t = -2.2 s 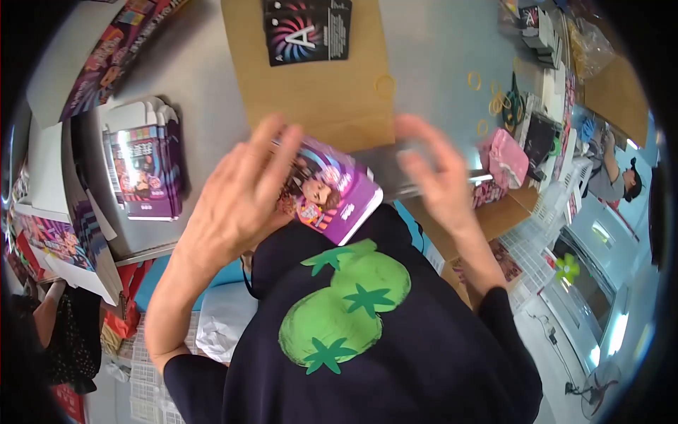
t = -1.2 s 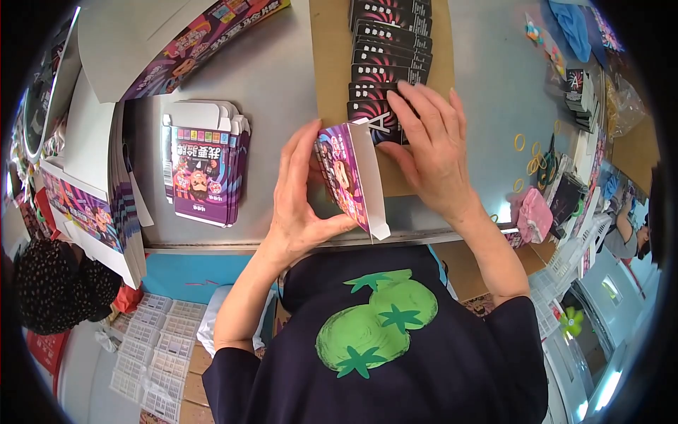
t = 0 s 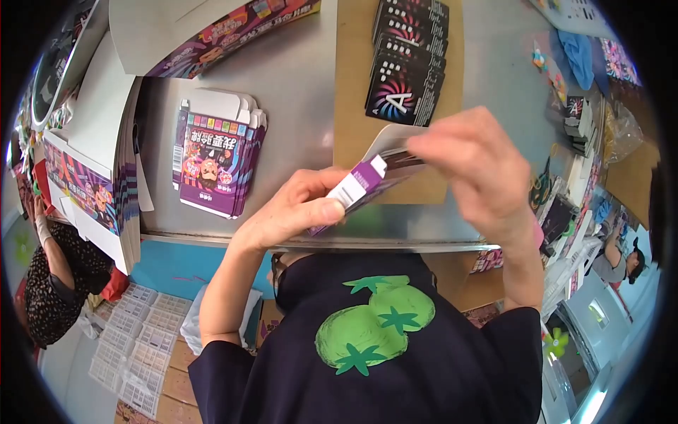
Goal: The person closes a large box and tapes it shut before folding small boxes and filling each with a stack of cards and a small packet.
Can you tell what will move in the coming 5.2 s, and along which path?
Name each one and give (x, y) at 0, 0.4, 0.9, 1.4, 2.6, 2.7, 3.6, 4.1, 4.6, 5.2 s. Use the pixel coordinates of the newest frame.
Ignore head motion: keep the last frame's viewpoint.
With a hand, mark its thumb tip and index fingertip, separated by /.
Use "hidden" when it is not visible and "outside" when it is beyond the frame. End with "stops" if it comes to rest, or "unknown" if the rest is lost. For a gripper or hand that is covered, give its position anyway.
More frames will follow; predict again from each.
purple printed small box: (366, 182) (380, 118) (353, 114) (373, 166) (367, 169) (368, 175) outside outside stops
purple printed small box: (212, 157) (212, 157) (212, 157) (212, 157) (212, 157) (212, 157) (217, 138) (193, 139) (292, 170) (368, 201)
stack of black cards: (400, 161) (398, 89) (362, 94) hidden hidden hidden hidden hidden hidden hidden
left hand: (335, 219)/(364, 182) (352, 144)/(383, 137) (307, 140)/(362, 125) (321, 203)/(365, 173) (325, 188)/(335, 165) (324, 189)/(332, 167) (256, 170)/(178, 129) (219, 149)/(153, 126) (277, 169)/(260, 140) (332, 181)/(334, 166)
right hand: (446, 153)/(433, 125) outside outside (425, 154)/(410, 140) (397, 183)/(380, 158) (396, 182)/(380, 162) outside (208, 135)/(201, 118) (291, 172)/(294, 151) (397, 186)/(400, 163)

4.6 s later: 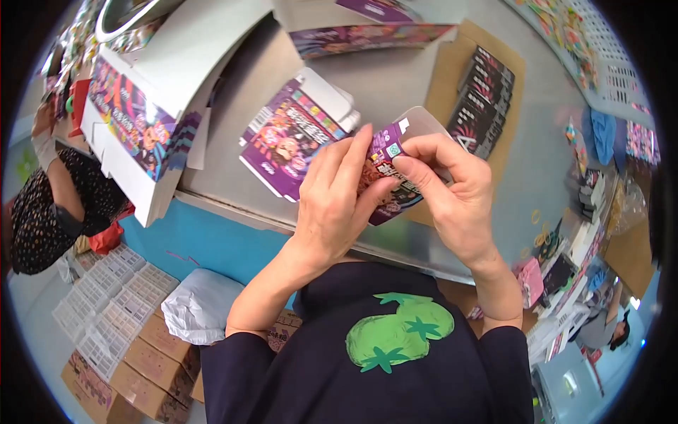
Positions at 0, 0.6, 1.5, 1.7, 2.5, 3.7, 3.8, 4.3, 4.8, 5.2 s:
purple printed small box: (390, 170) (426, 217) (416, 261) (415, 263) (432, 266) (421, 206) (422, 206) (419, 207) (405, 192) (388, 179)
stack of black cards: (471, 136) (471, 136) (471, 136) (471, 136) (471, 136) (454, 160) (455, 162) (454, 160) (458, 171) (462, 172)
left hand: (373, 166)/(374, 135) (408, 191)/(411, 180) (417, 232)/(419, 229) (421, 237)/(424, 233) (398, 252)/(446, 236) (424, 232)/(419, 150) (424, 231)/(420, 149) (424, 233)/(416, 150) (418, 241)/(401, 161) (384, 224)/(383, 176)
right hand: (397, 170)/(401, 155) (450, 211)/(456, 193) (450, 236)/(443, 230) (451, 240)/(442, 232) (447, 248)/(448, 218) (458, 186)/(474, 145) (458, 185)/(475, 144) (457, 185)/(475, 144) (462, 188)/(470, 162) (469, 194)/(477, 166)

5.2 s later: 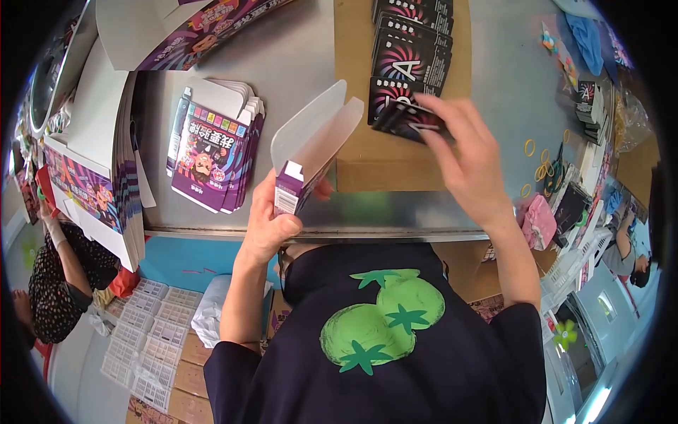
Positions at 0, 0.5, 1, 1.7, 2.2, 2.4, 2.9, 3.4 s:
purple printed small box: (310, 159) (316, 150) (377, 131) (373, 103) (377, 102) (377, 137) (367, 160) (369, 169)
stack of black cards: (408, 120) (419, 113) (414, 112) (391, 101) (388, 94) hidden hidden hidden
small packet of colorful candy: hidden hidden hidden outside (527, 13) (413, 125) (380, 162) hidden
left hand: (297, 225)/(312, 154) (289, 208)/(316, 155) (330, 160)/(360, 165) (301, 129)/(375, 114) (287, 106)/(364, 114) (303, 131)/(376, 137) (317, 173)/(317, 135) (342, 179)/(349, 154)
right hand: (427, 143)/(425, 106) (432, 132)/(437, 93) (461, 122)/(438, 92) outside (533, 5)/outside (455, 121)/(459, 97) (398, 164)/(392, 145) (416, 162)/(400, 146)

